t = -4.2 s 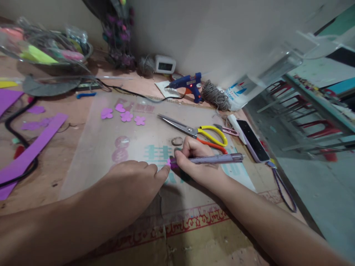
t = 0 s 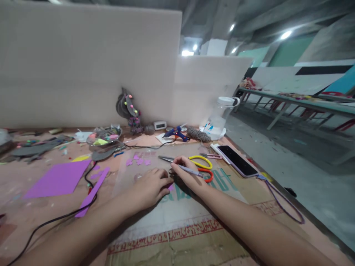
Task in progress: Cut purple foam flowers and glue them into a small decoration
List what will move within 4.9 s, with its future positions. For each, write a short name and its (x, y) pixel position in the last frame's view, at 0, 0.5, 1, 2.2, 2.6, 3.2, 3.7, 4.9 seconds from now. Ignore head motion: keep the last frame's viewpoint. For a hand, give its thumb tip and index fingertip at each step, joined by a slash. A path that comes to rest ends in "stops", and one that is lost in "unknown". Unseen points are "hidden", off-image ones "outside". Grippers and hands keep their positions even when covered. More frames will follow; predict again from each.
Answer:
purple foam flower: (171, 188) (171, 189) (168, 188) (165, 188) (165, 190) (163, 189) (136, 182) hidden
left hand: (171, 190)/(175, 183) (170, 189)/(171, 188) (170, 187)/(173, 191) (167, 188)/(171, 193) (165, 188)/(172, 187) (160, 188)/(162, 188) (132, 181)/(124, 169) unknown
right hand: (172, 164)/(174, 165) (174, 165)/(174, 166) (173, 166)/(173, 166) (172, 169)/(172, 169) (171, 169)/(171, 169) stops

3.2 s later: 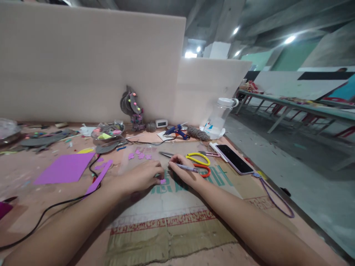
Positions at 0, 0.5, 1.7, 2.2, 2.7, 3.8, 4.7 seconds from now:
lavender pen: (185, 167) (185, 167) (184, 169) (162, 173) stops
purple foam flower: (163, 181) (136, 175) hidden (134, 163) stops
left hand: (160, 180)/(161, 180) (133, 173)/(126, 162) unknown
right hand: (170, 163)/(170, 163) (169, 163)/(170, 164) (169, 164)/(169, 165) (176, 162)/(169, 156) (219, 144)/(220, 135) (186, 155)/(186, 161) (187, 154)/(186, 154)

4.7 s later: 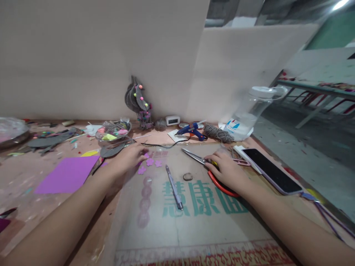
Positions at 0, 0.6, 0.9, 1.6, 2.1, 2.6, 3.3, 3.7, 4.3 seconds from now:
lavender pen: (174, 187) (174, 187) (174, 187) (177, 202) (171, 195) (117, 174) (110, 173) (116, 174) (116, 174)
purple foam flower: (146, 156) (149, 153) (173, 183) (180, 184) (178, 178) (132, 156) (131, 147) (147, 156) (160, 166)
small flat brown stone: (187, 177) (187, 177) (188, 180) hidden hidden hidden (116, 178) (121, 177) (121, 177)
left hand: (147, 156)/(149, 154) (148, 150)/(146, 153) (171, 175)/(172, 179) (179, 180)/(176, 186) (176, 176)/(175, 181) (132, 154)/(131, 156) (130, 145)/(128, 148) (146, 153)/(148, 153) (157, 167)/(154, 170)
right hand: (206, 163)/(204, 160) (203, 167)/(200, 159) (192, 184)/(183, 178) (196, 179)/(190, 175) (198, 176)/(191, 172) (189, 174)/(182, 172) (125, 183)/(125, 181) (214, 152)/(213, 151) (224, 149)/(220, 149)

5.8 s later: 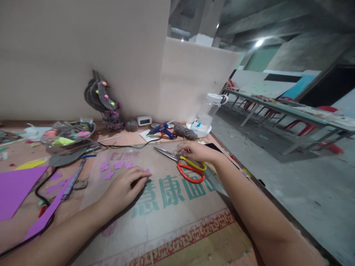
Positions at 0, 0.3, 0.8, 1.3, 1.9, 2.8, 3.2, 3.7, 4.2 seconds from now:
blue hot glue gun: (161, 130) (161, 130) (161, 130) (161, 130) (161, 130) (161, 130) (161, 129) (168, 122) (177, 161)
purple foam flower: (148, 172) (146, 175) (146, 184) (147, 181) (151, 183) (147, 174) (149, 176) (149, 174) (143, 168)
short piece of twine: (184, 153) (180, 155) (153, 181) (153, 180) (153, 182) (158, 198) stops
left hand: (145, 179)/(151, 178) (144, 173)/(149, 174) (144, 170)/(151, 182) (149, 176)/(152, 188) (151, 185)/(147, 188) (145, 172)/(148, 169) (148, 175)/(146, 179) (148, 174)/(146, 178) (144, 167)/(143, 171)
right hand: (185, 154)/(178, 155) (178, 151)/(178, 153) (153, 176)/(152, 178) (154, 176)/(152, 178) (155, 179)/(151, 179) (173, 145)/(173, 144) (166, 135)/(166, 128) (164, 129)/(165, 132) (170, 168)/(171, 171)

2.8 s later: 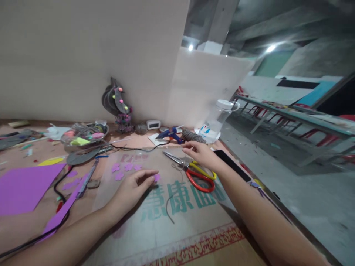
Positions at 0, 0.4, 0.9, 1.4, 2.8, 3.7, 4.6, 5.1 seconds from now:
blue hot glue gun: (170, 134) (170, 134) (177, 127) (186, 167) (179, 173) (184, 167) (180, 173) (186, 165)
purple foam flower: (156, 178) (159, 180) (159, 179) (153, 172) (158, 174) (146, 162) (157, 174) (158, 177)
left hand: (155, 176)/(157, 173) (158, 179)/(155, 183) (157, 178)/(156, 182) (155, 171)/(153, 175) (155, 175)/(160, 173) (147, 165)/(146, 169) (155, 175)/(158, 177) (155, 176)/(157, 179)
right hand: (183, 150)/(183, 149) (174, 139)/(175, 133) (174, 134)/(174, 136) (180, 173)/(180, 177) (173, 180)/(176, 179) (179, 173)/(179, 176) (174, 180)/(177, 180) (181, 170)/(179, 175)

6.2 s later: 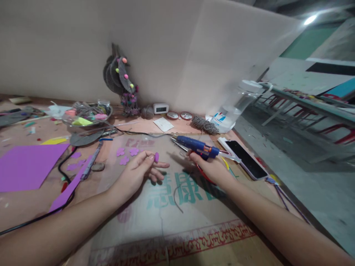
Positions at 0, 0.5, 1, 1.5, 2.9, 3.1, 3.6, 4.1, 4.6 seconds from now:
blue hot glue gun: (196, 146) (181, 121) stops
purple foam flower: (156, 157) (157, 158) (156, 158) (160, 162) (163, 161) (165, 163) (170, 169) (163, 162) (162, 161)
left hand: (158, 155)/(155, 162) (157, 153)/(156, 161) (156, 155)/(155, 162) (161, 159)/(159, 165) (163, 160)/(162, 166) (165, 161)/(165, 167) (167, 169)/(167, 176) (165, 161)/(159, 170) (163, 160)/(158, 170)
right hand: (191, 153)/(191, 155) (178, 124)/(182, 125) (185, 142)/(183, 132) (171, 164)/(169, 164) unknown

